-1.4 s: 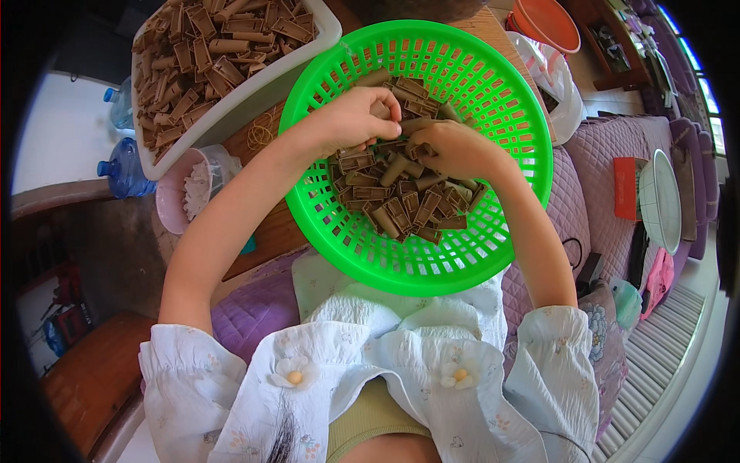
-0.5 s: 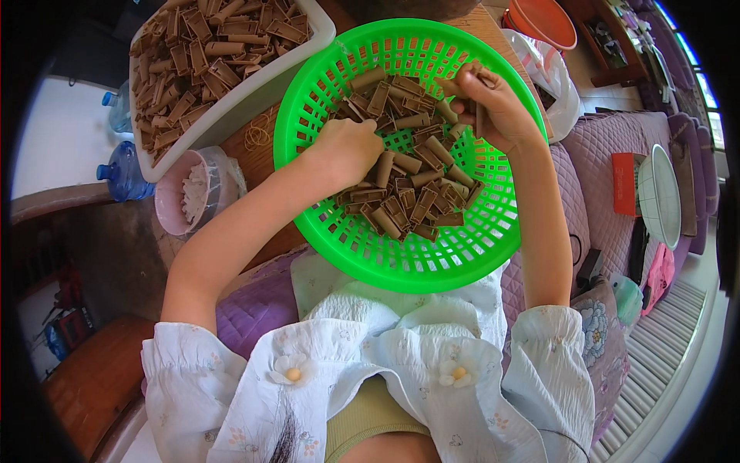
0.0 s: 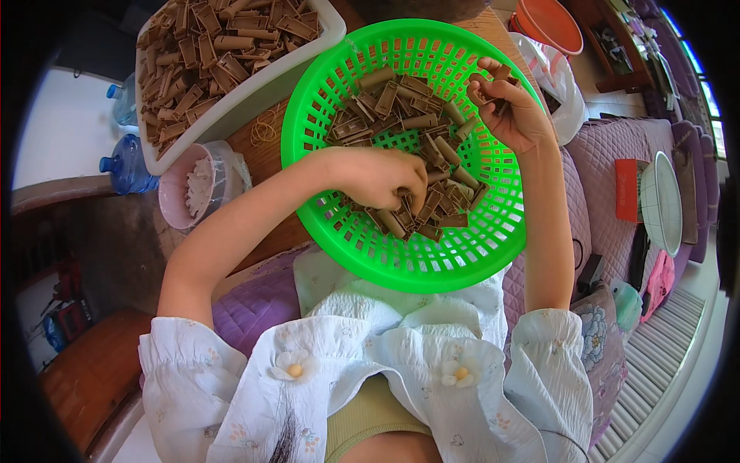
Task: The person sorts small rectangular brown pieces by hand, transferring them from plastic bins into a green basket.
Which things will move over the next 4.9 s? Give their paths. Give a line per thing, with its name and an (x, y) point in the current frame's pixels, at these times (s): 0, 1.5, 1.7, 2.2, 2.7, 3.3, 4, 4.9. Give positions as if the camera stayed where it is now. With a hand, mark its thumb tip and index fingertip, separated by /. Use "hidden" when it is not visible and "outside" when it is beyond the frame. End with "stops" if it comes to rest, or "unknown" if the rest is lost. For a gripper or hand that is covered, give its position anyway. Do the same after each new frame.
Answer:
handful of brown pieces: (404, 194) (408, 122) (401, 121) (397, 129) (410, 152) (406, 126) (404, 108) hidden
handful of brown pieces: (495, 97) (465, 164) (472, 152) (449, 164) (449, 164) (476, 124) (503, 101) hidden
left hand: (397, 203)/(415, 208) (427, 142)/(407, 139) (434, 136)/(414, 141) (434, 115)/(433, 113) (401, 170)/(410, 152) (409, 140)/(406, 125) (423, 121)/(421, 101) unknown
right hand: (487, 79)/(480, 64) (463, 185)/(445, 177) (469, 173)/(455, 171) (453, 182)/(429, 170) (450, 181)/(429, 176) (457, 139)/(461, 130) (487, 99)/(489, 88) unknown

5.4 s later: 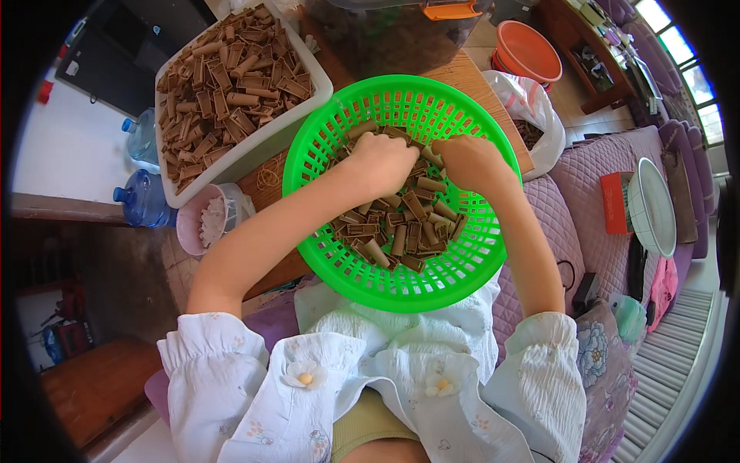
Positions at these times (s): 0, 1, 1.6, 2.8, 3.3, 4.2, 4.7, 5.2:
handful of brown pieces: hidden hidden (402, 99) hidden (428, 181) (420, 111) (407, 95) (411, 103)
handful of brown pieces: hidden (448, 138) (420, 139) (446, 143) (454, 146) (460, 134) (464, 128) (453, 135)
left hand: (395, 170)/(400, 160) (407, 164)/(414, 154) (397, 106)/(407, 98) (424, 168)/(427, 159) (414, 191)/(424, 178) (414, 112)/(423, 106) (407, 98)/(413, 98) (428, 104)/(418, 110)
right hand: (446, 158)/(444, 158) (440, 138)/(438, 136) (428, 140)/(425, 122) (439, 150)/(441, 139) (445, 159)/(456, 152) (412, 202)/(395, 187) (446, 135)/(450, 122) (444, 142)/(445, 126)

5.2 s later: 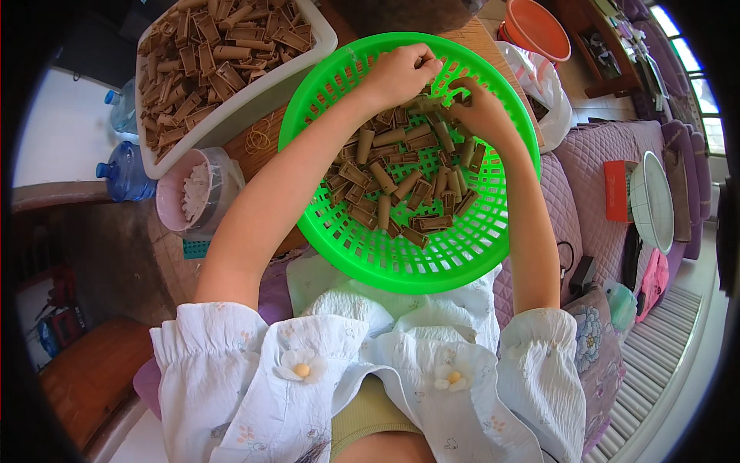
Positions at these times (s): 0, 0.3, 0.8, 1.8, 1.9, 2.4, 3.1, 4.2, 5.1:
handful of brown pieces: (421, 63) (408, 62) (407, 85) hidden hidden (428, 82) (421, 58) (420, 86) (424, 110)
handful of brown pieces: (464, 101) (475, 93) (474, 94) (465, 100) (469, 98) (433, 178) (479, 94) (495, 99) (443, 168)
left hand: (441, 65)/(428, 71) (422, 75)/(407, 64) (418, 111)/(420, 99) (412, 121)/(421, 107) (413, 116)/(422, 97) (428, 95)/(433, 76) (427, 68)/(433, 56) (423, 102)/(424, 97) (422, 131)/(419, 118)
right hand: (454, 108)/(454, 91) (464, 99)/(459, 87) (457, 98)/(460, 93) (449, 109)/(457, 99) (451, 104)/(454, 96) (434, 191)/(402, 178) (457, 101)/(456, 81) (478, 89)/(479, 87) (442, 182)/(422, 167)

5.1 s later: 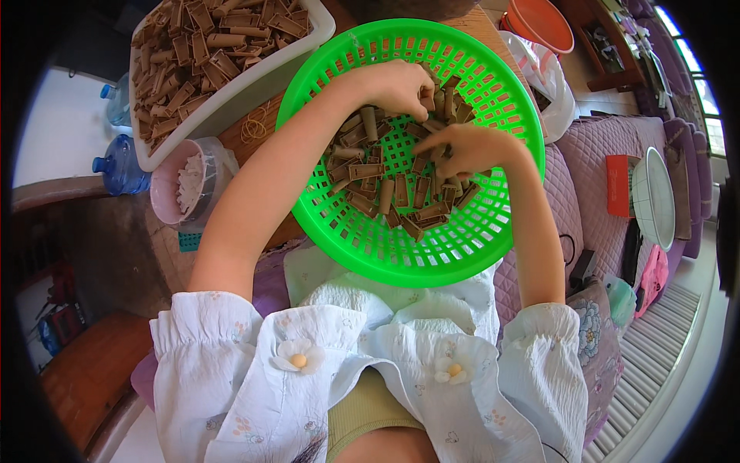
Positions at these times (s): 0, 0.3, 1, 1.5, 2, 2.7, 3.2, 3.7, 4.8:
handful of brown pieces: (425, 97) (427, 95) (427, 146) hidden hidden hidden (424, 126) (420, 125) (431, 114)
handful of brown pieces: (445, 156) (440, 146) (480, 148) (477, 149) (468, 155) (470, 136) (484, 116) (464, 113) (462, 105)
left hand: (423, 118)/(420, 105) (421, 115)/(422, 102) (399, 155)/(425, 155) (382, 180)/(411, 175) (381, 182)/(405, 173) (406, 174)/(439, 155) (415, 141)/(433, 128) (408, 137)/(422, 133) (429, 136)/(432, 129)
right hand: (444, 171)/(423, 155) (442, 164)/(426, 151) (465, 141)/(453, 138) (451, 140)/(440, 138) (435, 145)/(426, 148) (445, 117)/(437, 122) (468, 87)/(455, 91) (446, 83)/(435, 84) (455, 75)/(450, 76)

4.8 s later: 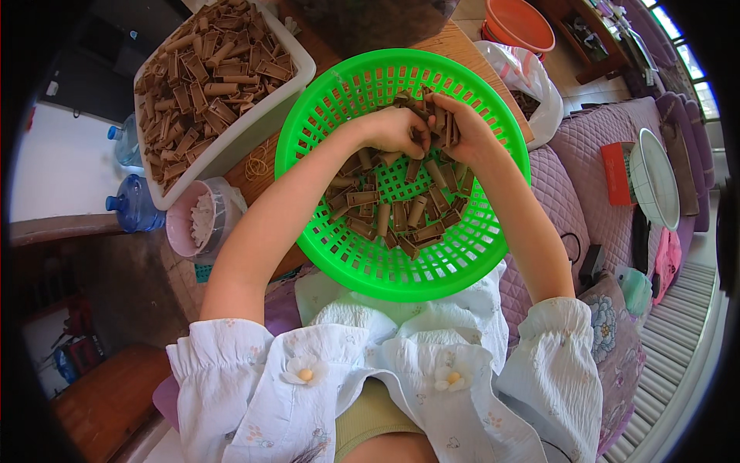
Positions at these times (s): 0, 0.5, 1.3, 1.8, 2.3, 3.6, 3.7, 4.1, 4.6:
handful of brown pieces: (416, 135) (412, 129) (386, 78) outside hidden hidden hidden hidden hidden
handful of brown pieces: (443, 123) (456, 122) (490, 79) outside hidden hidden hidden hidden hidden
handful of brown pieces: hidden hidden hidden hidden hidden (468, 108) (464, 112) (472, 128) (445, 156)
left hand: (417, 157)/(420, 150) (417, 154)/(420, 149) (363, 29)/(409, 45) outside outside (420, 146)/(429, 133) (421, 157)/(427, 144) (413, 151)/(410, 139) (421, 158)/(425, 140)
right hand: (433, 95)/(428, 97) (452, 95)/(443, 95) (486, 37)/(473, 40) unknown

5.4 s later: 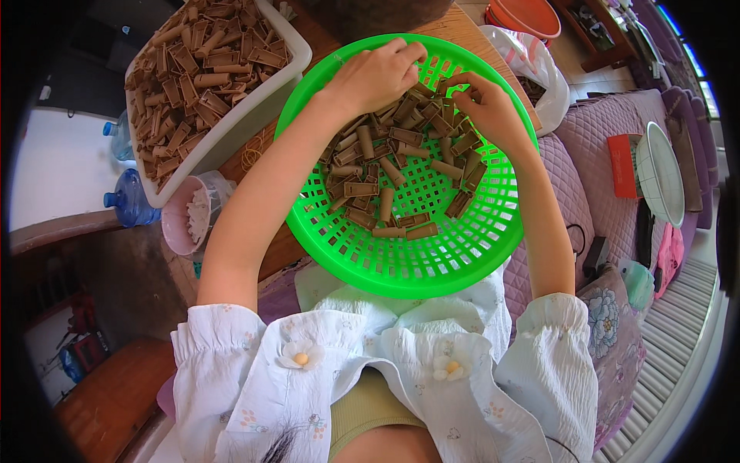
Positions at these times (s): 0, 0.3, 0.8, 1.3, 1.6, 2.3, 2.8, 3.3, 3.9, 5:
handful of brown pieces: (474, 96) (438, 120) hidden hidden hidden hidden (437, 123) (432, 152) (453, 110) (478, 92)
handful of brown pieces: hidden (408, 65) (405, 59) (401, 52) (400, 56) (401, 74) (380, 148) (395, 119) (398, 85) hidden
left hand: (414, 72)/(416, 60) (412, 69)/(413, 58) (409, 83)/(413, 76) (415, 55)/(411, 50) (416, 59)/(407, 53) (417, 98)/(411, 93) (372, 170)/(378, 162) (408, 122)/(408, 119) (428, 76)/(431, 74) outside
right hand: (453, 98)/(449, 89) (426, 127)/(425, 115) (384, 204)/(359, 193) (437, 83)/(432, 65) (402, 151)/(388, 136) (429, 118)/(422, 107) (433, 132)/(423, 121) (431, 162)/(417, 154) (458, 91)/(445, 90) (496, 86)/(501, 96)

